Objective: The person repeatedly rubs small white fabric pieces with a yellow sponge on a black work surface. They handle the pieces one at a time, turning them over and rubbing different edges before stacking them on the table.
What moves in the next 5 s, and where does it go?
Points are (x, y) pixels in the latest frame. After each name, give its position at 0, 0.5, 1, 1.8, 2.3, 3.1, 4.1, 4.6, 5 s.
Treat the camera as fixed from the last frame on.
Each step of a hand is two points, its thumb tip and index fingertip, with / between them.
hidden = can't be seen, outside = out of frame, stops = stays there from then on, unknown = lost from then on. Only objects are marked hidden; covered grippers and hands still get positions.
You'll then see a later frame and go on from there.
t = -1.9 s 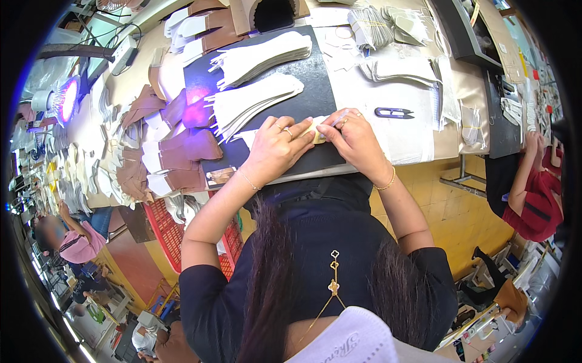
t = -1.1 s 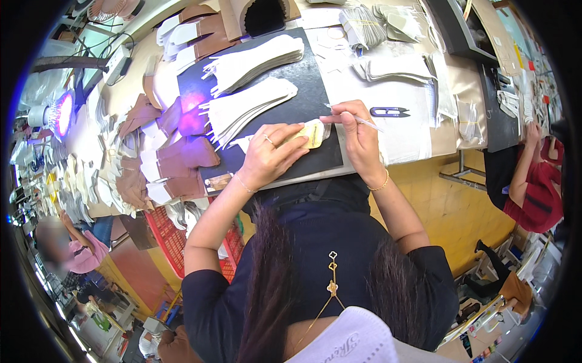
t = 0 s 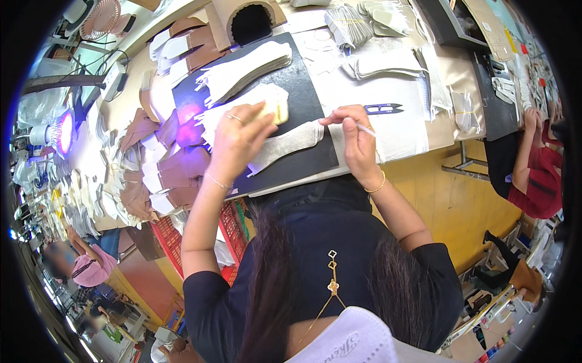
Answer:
yellow sponge block: (267, 113) (290, 142) (292, 142) (260, 136) (220, 104) (291, 140) (296, 140) (241, 140) (242, 105)
white marking pen: (359, 125) (361, 123) (321, 130) (335, 129) (331, 133) (357, 122) (326, 119) (326, 147) (338, 141)
white fabric piece: (246, 111) (276, 143) (272, 145) (272, 145) (272, 145) hidden hidden hidden hidden
white fabric piece: hidden (240, 111) (240, 111) (240, 111) (240, 111) (276, 141) stops
left hand: (272, 128)/(269, 116) (298, 153)/(299, 141) (300, 151)/(300, 141) (263, 153)/(258, 138) (227, 119)/(221, 103) (296, 150)/(297, 139) (299, 151)/(299, 142) (247, 152)/(242, 138) (257, 113)/(256, 100)
right hand: (346, 119)/(332, 114) (346, 116)/(333, 112) (306, 134)/(309, 133) (319, 124)/(314, 121) (311, 132)/(310, 125) (345, 117)/(333, 114) (309, 117)/(312, 119) (304, 142)/(303, 136) (316, 136)/(313, 131)

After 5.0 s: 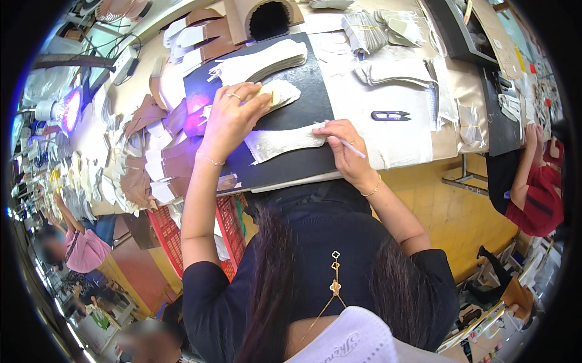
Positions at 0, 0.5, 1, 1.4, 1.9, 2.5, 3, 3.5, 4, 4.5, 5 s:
yellow sponge block: (255, 99) (304, 139) (304, 140) (307, 138) (295, 139) (190, 128) (307, 146) (306, 144) (307, 144) (311, 145) (233, 125)
white marking pen: (346, 143) (368, 131) (341, 130) (350, 118) (343, 133) (318, 160) (364, 134) (363, 136) (335, 133) (357, 115) (334, 151)
white fabric piece: (253, 101) (285, 138) (285, 139) (285, 139) (285, 139) (290, 156) hidden hidden hidden hidden hidden
white fabric piece: hidden (251, 106) (251, 106) (251, 106) (251, 106) (251, 106) (293, 151) stops
left hand: (268, 109)/(268, 96) (305, 151)/(310, 139) (308, 147)/(311, 138) (305, 149)/(313, 138) (296, 151)/(294, 136) (200, 132)/(187, 111) (312, 157)/(310, 146) (312, 155)/(310, 144) (314, 154)/(313, 142) (315, 158)/(315, 149) (245, 141)/(237, 130)
right hand: (325, 136)/(322, 131) (351, 124)/(343, 117) (326, 133)/(326, 135) (332, 113)/(332, 112) (325, 133)/(320, 126) (306, 159)/(302, 148) (348, 128)/(344, 118) (350, 131)/(343, 121) (320, 137)/(324, 136) (341, 112)/(334, 110) (316, 148)/(314, 140)

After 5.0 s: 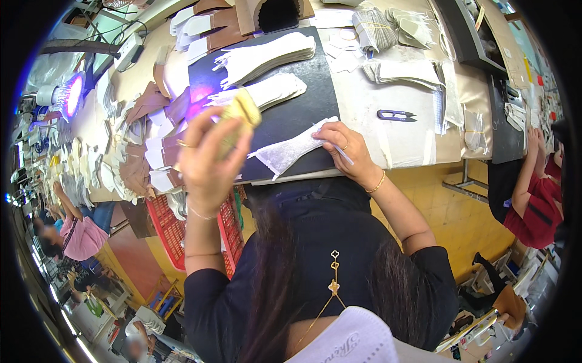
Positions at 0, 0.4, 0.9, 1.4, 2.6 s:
yellow sponge block: (236, 116) (297, 125) (310, 137) (313, 136) (221, 96)
white marking pen: (337, 148) (379, 128) (378, 127) (351, 126) (337, 147)
white fabric piece: (261, 94) (285, 138) (295, 144) (295, 144) (293, 137)
left hand: (248, 133)/(240, 121) (301, 136)/(299, 126) (316, 149)/(315, 138) (318, 148)/(318, 138) (236, 106)/(223, 90)
right hand: (319, 143)/(318, 135) (363, 119)/(353, 114) (362, 119)/(351, 114) (334, 127)/(334, 127) (321, 143)/(320, 135)

